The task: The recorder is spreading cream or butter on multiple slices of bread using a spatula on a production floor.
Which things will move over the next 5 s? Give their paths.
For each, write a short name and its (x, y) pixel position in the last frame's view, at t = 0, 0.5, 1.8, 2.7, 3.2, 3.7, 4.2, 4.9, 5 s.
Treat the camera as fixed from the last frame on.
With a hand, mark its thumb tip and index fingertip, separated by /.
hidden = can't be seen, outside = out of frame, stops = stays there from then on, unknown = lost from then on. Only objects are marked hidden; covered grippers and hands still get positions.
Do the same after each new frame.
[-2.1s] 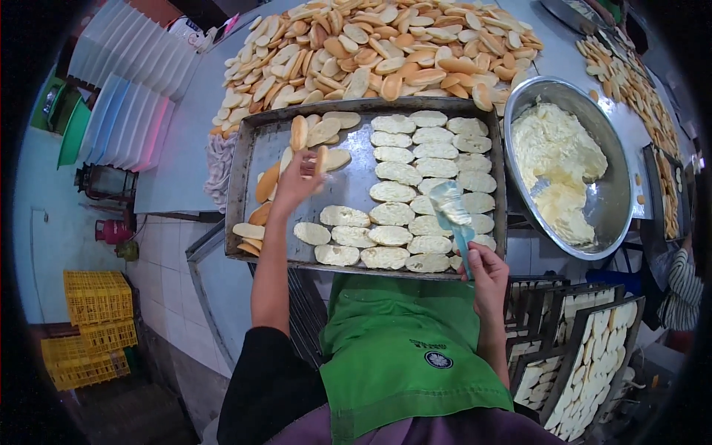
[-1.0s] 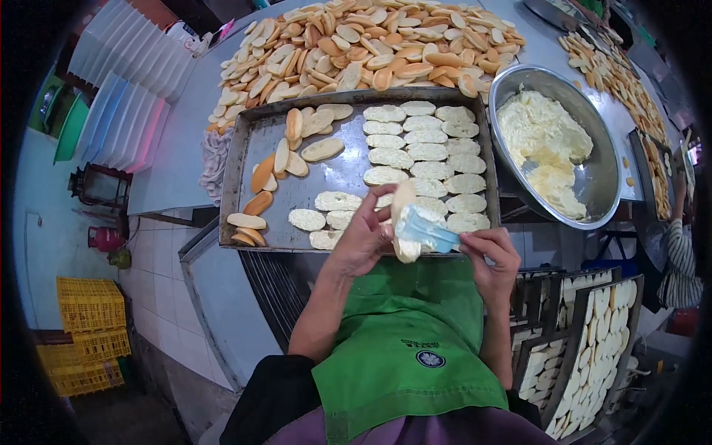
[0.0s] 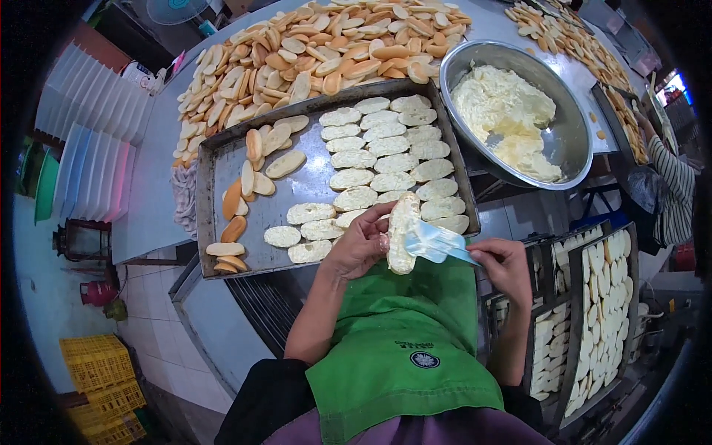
light blue spatula: (437, 244) (423, 206) (418, 207) (416, 230) (444, 213) (446, 206) (551, 154) (503, 146) (514, 145)
oval bread slice: (403, 233) (389, 218) (399, 232) (346, 212) (299, 174) (314, 194) stops
oval bread slice: (247, 178) (247, 178) (247, 178) (247, 178) (247, 178) (247, 178) (239, 186) (228, 197) (241, 200)
left hand: (388, 243)/(398, 203) (380, 237)/(378, 194) (390, 245)/(383, 193) (347, 229)/(324, 189) (289, 179)/(293, 164) (291, 179)/(299, 177) (248, 177)/(241, 168) (219, 196)/(228, 186) (231, 204)/(238, 189)
right hand: (474, 253)/(469, 245) (460, 234)/(461, 221) (466, 232)/(465, 217) (447, 255)/(439, 251) (472, 244)/(467, 238) (474, 237)/(470, 231) (573, 186)/(574, 179) (527, 142)/(525, 141) (540, 147)/(540, 147)

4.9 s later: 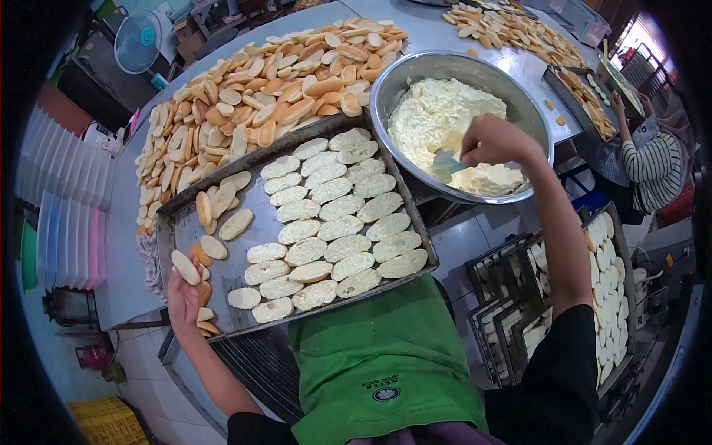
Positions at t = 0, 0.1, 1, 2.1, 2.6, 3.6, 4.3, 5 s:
light blue spatula: (448, 165) (460, 162) (371, 249) (400, 221) (422, 213) (412, 217) (328, 259) (350, 283)
oval bread slice: (186, 267) (196, 270) (292, 276) (274, 298) (249, 236) (249, 246) stops
oval bread slice: (236, 224) (236, 224) (236, 224) (236, 224) (236, 224) (236, 224) (295, 274) (273, 264)
left hand: (177, 267)/(185, 255) (188, 275)/(193, 258) (302, 273)/(292, 237) (305, 294)/(281, 230) (259, 236)/(244, 217) (232, 227)/(229, 215) (282, 283)/(288, 245) (262, 278)/(257, 240)
right hand: (474, 155)/(473, 154) (489, 157)/(490, 157) (418, 263)/(414, 250) (413, 256)/(415, 244) (430, 250)/(429, 237) (426, 254)/(424, 241) (368, 275)/(363, 265) (397, 284)/(393, 274)

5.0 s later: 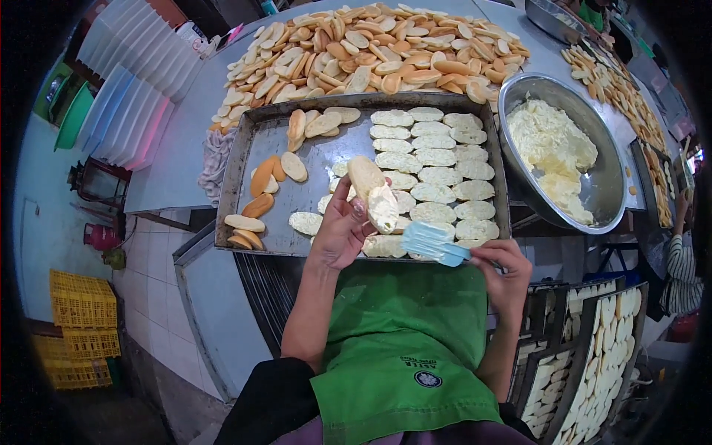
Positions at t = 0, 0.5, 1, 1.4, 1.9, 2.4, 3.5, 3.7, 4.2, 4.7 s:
light blue spatula: (434, 244) (452, 193) (429, 275) (431, 270) (434, 250) (455, 207) (430, 209) (445, 203) (466, 206) (464, 207)
oval bread slice: (374, 195) (417, 251) (400, 217) (404, 220) (403, 215) (402, 224) (397, 232) (353, 217) (274, 235) (294, 241)
left hand: (362, 201)/(361, 168) (394, 262)/(420, 216) (377, 231)/(390, 182) (394, 237)/(399, 183) (395, 216)/(398, 198) (382, 221)/(404, 198) (378, 229)/(397, 210) (329, 217)/(355, 200) (267, 228)/(272, 223) (280, 228)/(285, 223)
right hand: (475, 261)/(478, 249) (490, 228)/(491, 219) (472, 279)/(469, 278) (476, 275)/(474, 271) (472, 264)/(473, 258) (489, 249)/(487, 231) (468, 245)/(465, 230) (477, 242)/(476, 225) (490, 244)/(491, 226) (488, 244)/(490, 226)

